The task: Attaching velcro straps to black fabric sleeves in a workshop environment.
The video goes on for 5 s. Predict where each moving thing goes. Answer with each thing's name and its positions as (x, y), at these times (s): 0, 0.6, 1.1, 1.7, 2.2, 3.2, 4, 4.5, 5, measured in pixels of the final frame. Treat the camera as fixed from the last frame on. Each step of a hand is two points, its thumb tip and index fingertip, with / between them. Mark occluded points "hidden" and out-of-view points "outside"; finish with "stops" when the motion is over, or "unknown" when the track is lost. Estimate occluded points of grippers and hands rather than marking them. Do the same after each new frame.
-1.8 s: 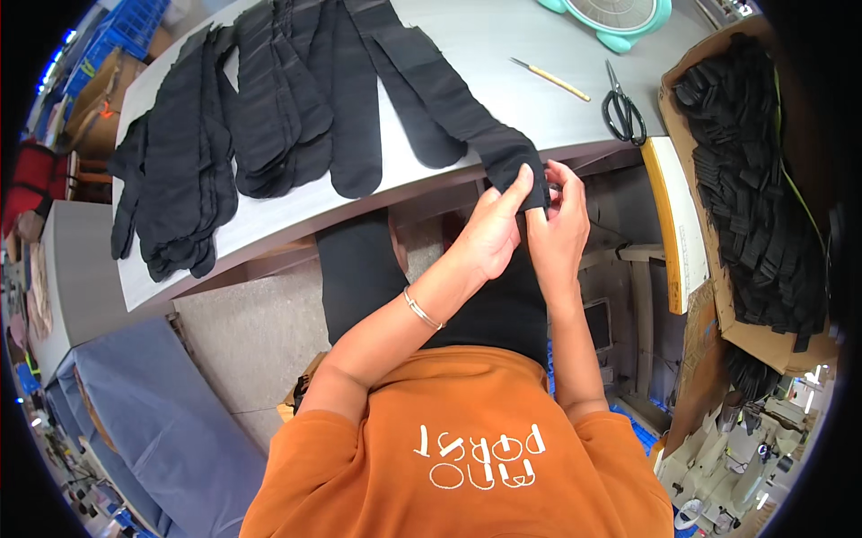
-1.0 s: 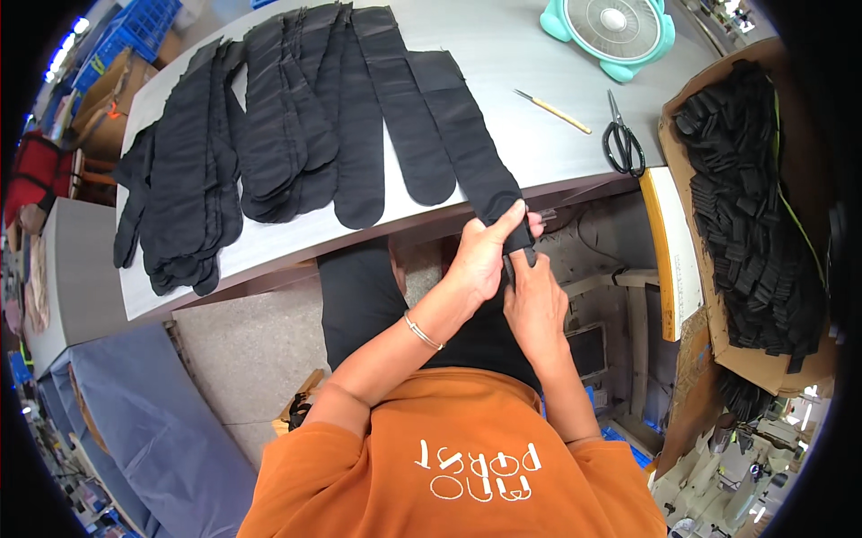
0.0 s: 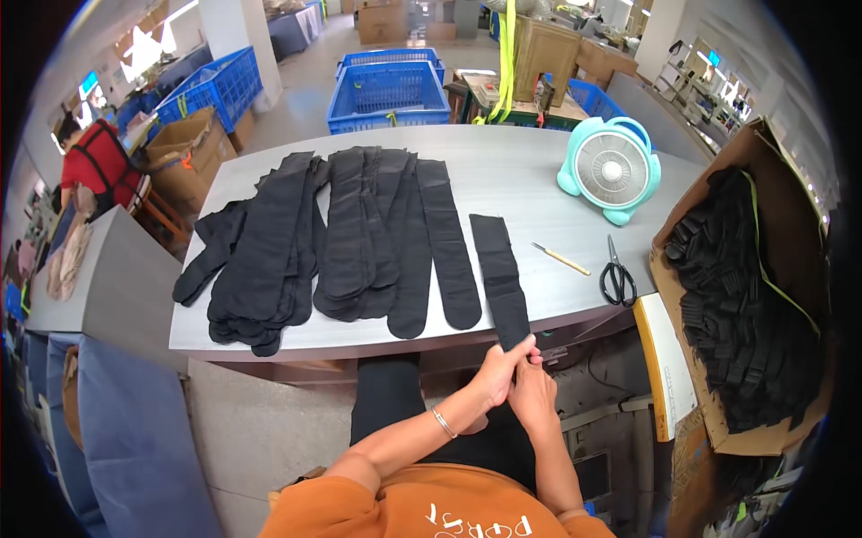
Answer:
black fabric sleeve: (501, 282) (493, 299) (492, 292) (496, 300) (508, 310) (499, 306) (501, 301) (504, 307) (508, 306)
gray foam strip: hidden (516, 378) (514, 375) (543, 437) (538, 440) (514, 382) stops
left hand: (530, 336)/(533, 345) (524, 333)/(527, 346) (512, 321)/(520, 333) (519, 337)/(524, 353) (522, 346)/(530, 358) (516, 331)/(523, 345) (514, 333)/(523, 349) (523, 350)/(528, 364) (522, 330)/(529, 343)
right hand: (512, 378)/(515, 359) (512, 396)/(513, 371) (507, 396)/(510, 363) (507, 376)/(508, 371) (506, 381)/(512, 366) (512, 404)/(510, 365) (501, 385)/(507, 365) stops

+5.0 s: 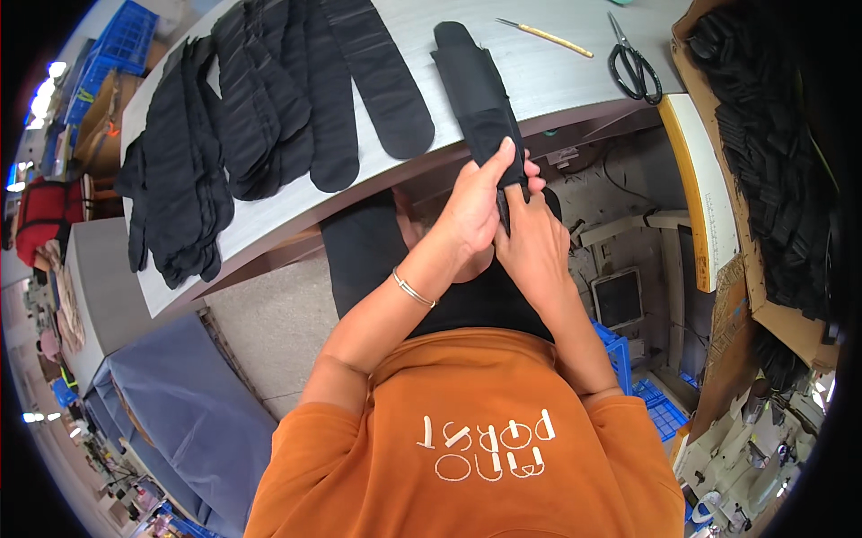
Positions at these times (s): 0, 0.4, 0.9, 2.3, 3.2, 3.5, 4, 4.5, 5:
black fabric sleeve: (482, 108) (471, 104) (476, 100) (475, 128) (480, 121) (476, 120) (477, 126) (477, 119) (478, 136)
gray foam strip: (506, 208) (512, 243) (512, 239) (502, 274) (515, 260) (512, 255) (508, 260) (513, 257) (504, 276)
left hand: (508, 138)/(523, 155) (504, 137)/(519, 148) (501, 130)/(518, 143) (503, 203)/(527, 220) (462, 131)/(521, 152) (488, 131)/(521, 152) (506, 188)/(524, 202) (507, 160)/(525, 170) (506, 201)/(527, 215)
right hand: (502, 221)/(510, 193) (519, 67)/(519, 72) (441, 28)/(453, 42) (440, 28)/(467, 44) (437, 27)/(460, 36) (441, 22)/(460, 27) (442, 17)/(459, 24) stops

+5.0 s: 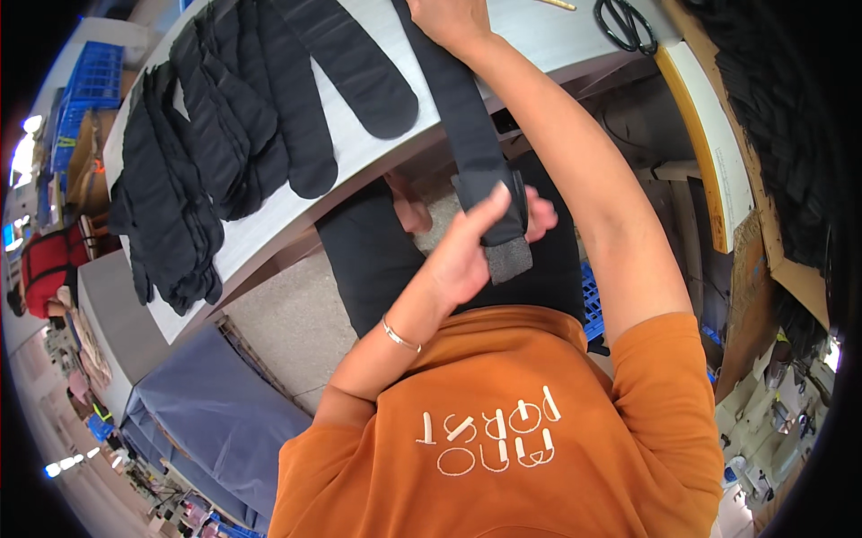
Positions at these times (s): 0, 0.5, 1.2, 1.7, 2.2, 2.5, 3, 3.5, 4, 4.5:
black fabric sleeve: (462, 113) (465, 128) (446, 140) (444, 130) (441, 127) (450, 106) (439, 66) (463, 71) (456, 130) (474, 193)
left hand: (500, 181)/(526, 192) (520, 240)/(531, 240) (491, 272)/(505, 264) (451, 265)/(434, 257) (434, 262)/(424, 252) (474, 201)/(465, 192) (472, 164)/(458, 165) (501, 154)/(501, 147) (409, 31)/(417, 23) (503, 180)/(510, 166)
right hand: outside outside outside outside outside (413, 16)/(431, 9) (488, 164)/(495, 178) (493, 217)/(514, 246) (533, 265)/(544, 264) (484, 121)/(478, 109)

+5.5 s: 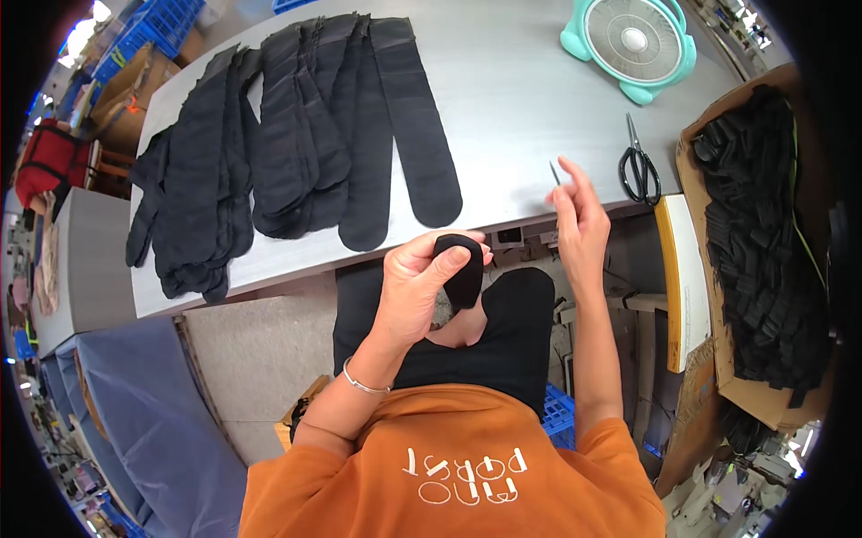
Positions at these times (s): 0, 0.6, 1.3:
black fabric sleeve: (462, 272) (478, 328) (488, 317)
wooden-handled awl: (560, 188) (527, 328) hidden
left hand: (465, 249)/(477, 237) (491, 307)/(503, 288) (495, 313)/(502, 295)
right hand: (561, 191)/(561, 171) (527, 318)/(521, 297) (519, 321)/(516, 311)

